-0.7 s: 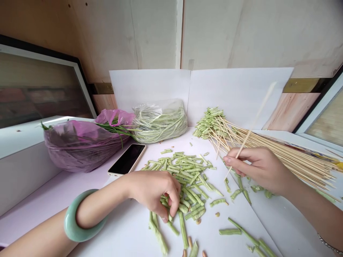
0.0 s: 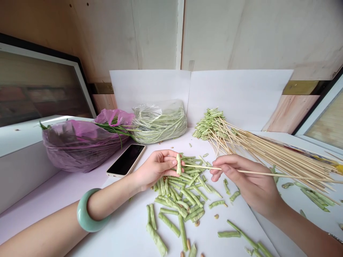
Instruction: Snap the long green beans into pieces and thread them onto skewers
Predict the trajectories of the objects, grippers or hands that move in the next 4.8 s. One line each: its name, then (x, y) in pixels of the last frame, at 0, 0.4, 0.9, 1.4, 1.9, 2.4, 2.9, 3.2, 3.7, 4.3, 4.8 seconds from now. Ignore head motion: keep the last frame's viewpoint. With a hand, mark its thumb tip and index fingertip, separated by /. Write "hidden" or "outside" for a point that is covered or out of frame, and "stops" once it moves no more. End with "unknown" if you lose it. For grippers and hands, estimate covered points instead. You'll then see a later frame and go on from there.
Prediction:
bamboo skewer: (252, 173) (252, 179) (250, 184) (254, 198) (253, 159) (254, 158) (250, 164) (250, 168) (249, 170) (247, 174) (248, 181)
pale green bean piece: (179, 164) (179, 164) (179, 166) (186, 183) (207, 164) (209, 161) (207, 161) (203, 162) (202, 164) (197, 168) (190, 179)
pale green bean piece: (181, 211) (181, 211) (181, 211) (181, 211) (181, 211) (181, 210) (178, 160) (179, 162) (180, 163) (180, 166) (184, 177)
left hand: (183, 162)/(182, 160) (183, 164)/(181, 158) (183, 167)/(182, 161) (190, 186)/(189, 175) (184, 190)/(184, 176) (179, 213)/(178, 212) (182, 161)/(176, 164) (184, 164)/(177, 166) (185, 167)/(177, 166) (188, 172)/(179, 170) (192, 187)/(185, 181)
right hand: (222, 166)/(215, 167) (216, 169)/(209, 173) (213, 175)/(205, 179) (199, 186)/(194, 191) (223, 156)/(219, 162) (225, 152)/(220, 158) (227, 156)/(219, 162) (221, 161)/(215, 164) (218, 165)/(212, 166) (211, 170)/(206, 172) (202, 182)/(198, 184)

